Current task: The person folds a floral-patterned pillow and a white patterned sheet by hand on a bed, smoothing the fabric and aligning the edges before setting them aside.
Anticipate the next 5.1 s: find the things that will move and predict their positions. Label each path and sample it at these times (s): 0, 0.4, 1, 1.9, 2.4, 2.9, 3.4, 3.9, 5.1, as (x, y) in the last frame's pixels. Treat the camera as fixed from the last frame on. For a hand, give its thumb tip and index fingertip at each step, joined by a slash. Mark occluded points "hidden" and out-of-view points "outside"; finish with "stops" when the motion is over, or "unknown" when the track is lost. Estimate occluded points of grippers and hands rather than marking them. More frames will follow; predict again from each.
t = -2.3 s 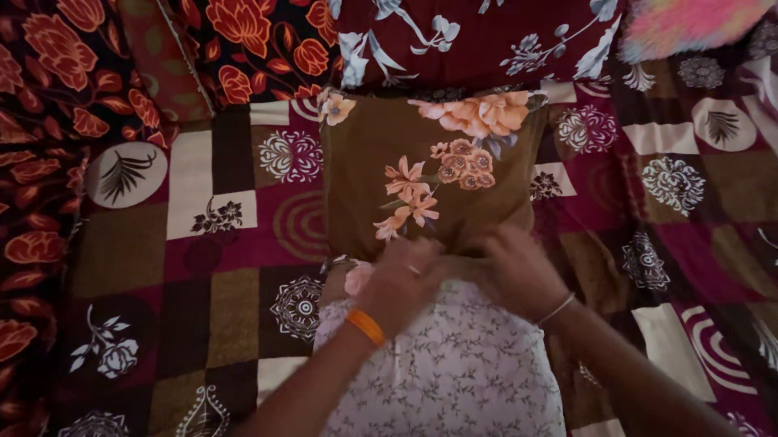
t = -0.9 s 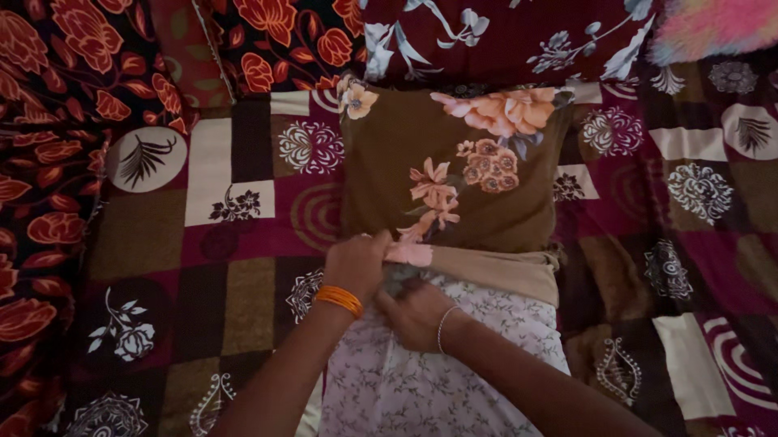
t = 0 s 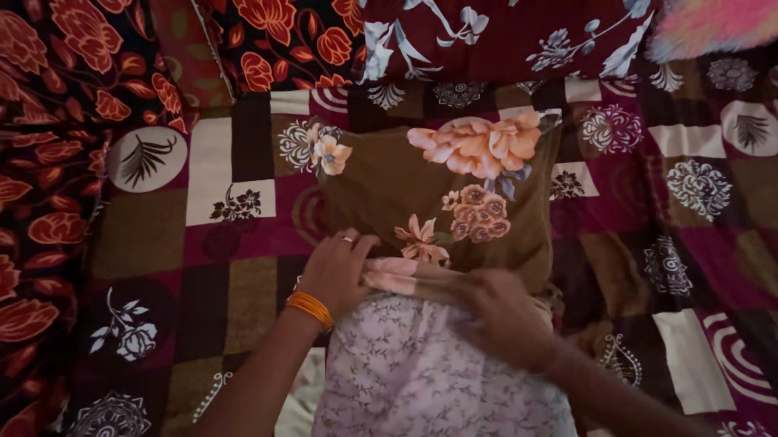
brown floral pillowcase: (440, 209) (437, 206) (431, 212) (439, 201) (437, 198) (438, 200) (446, 196) (425, 183) (429, 184)
white leaf-patterned pillow: (440, 352) (449, 363) (441, 356) (442, 332) (444, 335) (439, 337) (450, 335) (438, 305) (432, 312)
left hand: (371, 279)/(374, 240) (463, 306)/(488, 299) (534, 382)/(554, 355) (578, 417)/(545, 407) (483, 308)/(471, 304) (357, 290)/(346, 259) (365, 257)/(358, 241) (343, 185)/(344, 171) (538, 351)/(535, 320)
right hand: (457, 330)/(451, 288) (533, 317)/(529, 268) (547, 315)/(533, 299) (548, 226)/(543, 214) (537, 238)/(539, 205) (376, 340)/(366, 316) (363, 319)/(364, 314) (354, 356)/(358, 347) (516, 250)/(515, 215)

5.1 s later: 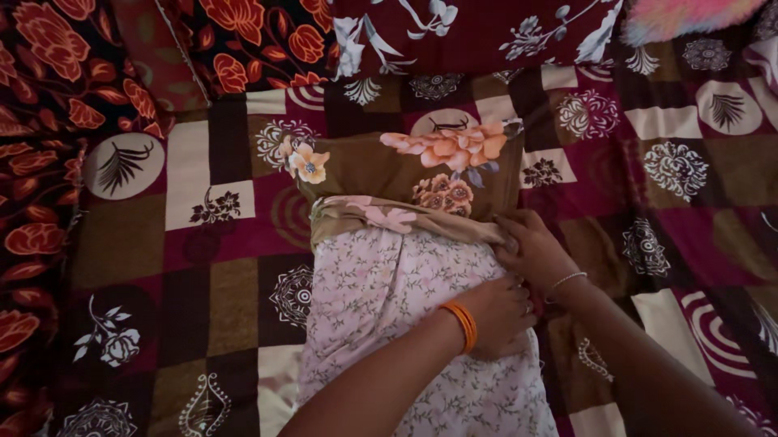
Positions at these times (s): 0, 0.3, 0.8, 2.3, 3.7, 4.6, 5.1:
brown floral pillowcase: (411, 185) (408, 182) (406, 181) (417, 178) (453, 172) (386, 121) (386, 98)
white leaf-patterned pillow: (419, 313) (414, 311) (412, 308) (412, 300) (437, 303) (415, 267) (402, 283)
left hand: (524, 350)/(521, 319) (536, 336)/(512, 304) (545, 316)/(515, 315) (540, 287)/(509, 309) (362, 214)/(356, 194) (313, 111)/(299, 80) unknown
right hand: (500, 249)/(498, 214) (501, 234)/(503, 217) (502, 220)/(505, 216) (502, 198)/(500, 183) (366, 277)/(362, 235) (353, 329)/(361, 324) (416, 227)/(414, 211)

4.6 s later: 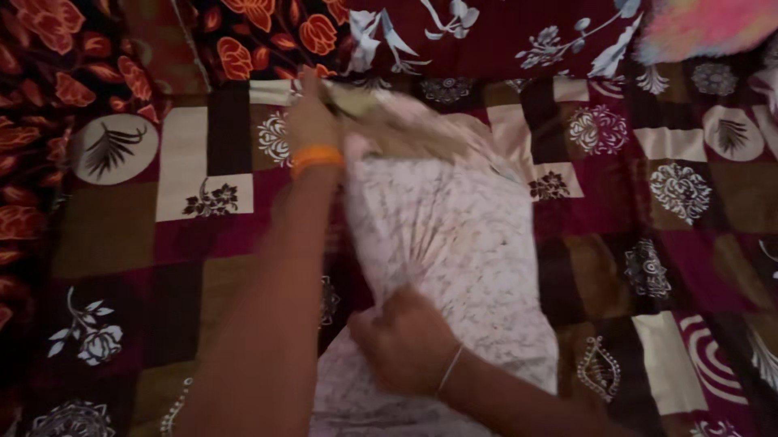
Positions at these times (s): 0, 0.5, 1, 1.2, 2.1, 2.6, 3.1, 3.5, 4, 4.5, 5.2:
brown floral pillowcase: (407, 127) (411, 104) (416, 76) (431, 72) (405, 156) (417, 163) (478, 160) (434, 240) (441, 261) (462, 233) (431, 240)
white leaf-patterned pillow: (444, 285) (431, 302) stops
right hand: (370, 343)/(378, 339) (437, 239)/(435, 223) (478, 153)/(508, 107) (614, 62)/(676, 26) (475, 238)/(480, 207) (523, 178)/(540, 113) (594, 132)/(605, 126) (501, 282)/(485, 246) (450, 228)/(415, 176) (532, 179)/(540, 154) (523, 219)/(524, 195)

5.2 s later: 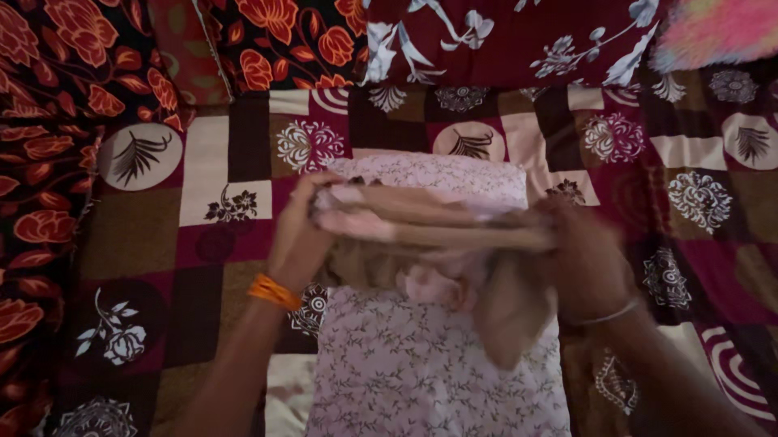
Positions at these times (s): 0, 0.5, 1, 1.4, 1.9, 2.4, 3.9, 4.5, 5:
brown floral pillowcase: (444, 249) (421, 250) (468, 213) (467, 257) (455, 245) (461, 246) (470, 190) (455, 170) (458, 247)
left hand: (351, 218)/(345, 186) (326, 194)/(334, 183) (377, 245)/(365, 222) (382, 246)/(370, 230) (322, 208)/(332, 171) (374, 223)/(380, 197) (339, 172)/(373, 165) (302, 161)/(277, 138) (344, 210)/(362, 193)
right hand: (534, 228)/(535, 204) (492, 331)/(455, 281) (576, 177)/(610, 151) (560, 256)/(551, 220) (574, 254)/(581, 238) (562, 227)/(561, 198) (591, 196)/(551, 196) (617, 198)/(609, 192) (611, 229)/(572, 207)

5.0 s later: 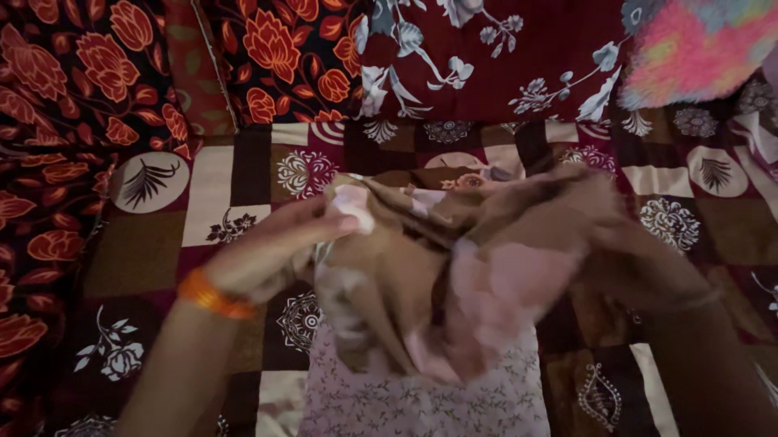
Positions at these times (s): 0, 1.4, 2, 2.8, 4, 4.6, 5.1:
brown floral pillowcase: (450, 267) (422, 256) (428, 253) (418, 261) (457, 211) (433, 241) (432, 243)
left hand: (345, 232)/(361, 216) (368, 284)/(378, 268) (414, 303)/(419, 265) (436, 234)/(454, 203) (366, 117)/(373, 103) (404, 294)/(421, 268) (438, 279)/(462, 233)
right hand: (589, 252)/(554, 232) (514, 297)/(517, 277) (516, 289)/(519, 280) (510, 278)/(494, 253) (566, 166)/(582, 145) (464, 334)/(475, 295) (472, 315)/(485, 264)

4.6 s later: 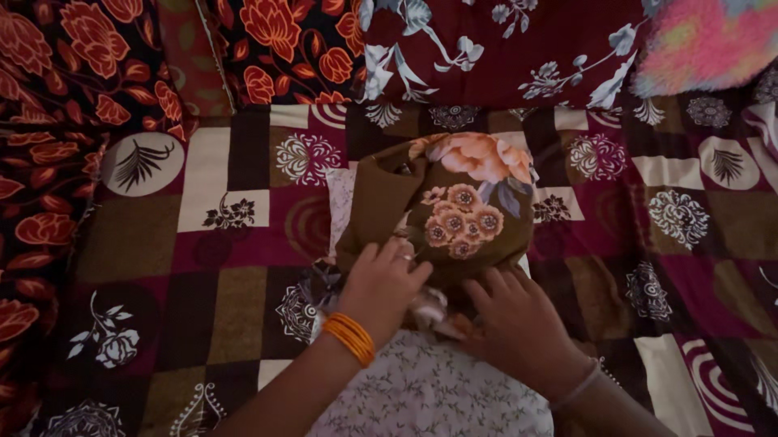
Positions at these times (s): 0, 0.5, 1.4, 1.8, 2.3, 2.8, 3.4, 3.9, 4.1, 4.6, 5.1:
brown floral pillowcase: (438, 231) (438, 233) (505, 227) (435, 265) (447, 278) (443, 269) (477, 155) (450, 239) (538, 229) (530, 261) (445, 244)
left hand: (406, 286)/(424, 259) (443, 272)/(471, 223) (393, 158)/(414, 128) (429, 291)/(440, 262) (431, 242)/(438, 218) (415, 217)/(419, 198) (418, 209)/(424, 177) (412, 238)/(403, 223) (434, 211)/(422, 195) (421, 203)/(424, 182) (390, 276)/(398, 262)
right hand: (468, 328)/(479, 288) (478, 310)/(492, 256) (609, 215)/(634, 166) (470, 343)/(494, 270) (498, 299)/(504, 264) (507, 310)/(507, 272) (563, 244)/(573, 223) (523, 293)/(528, 270) (533, 273)/(536, 241) (610, 242)/(630, 180) (494, 312)/(485, 278)

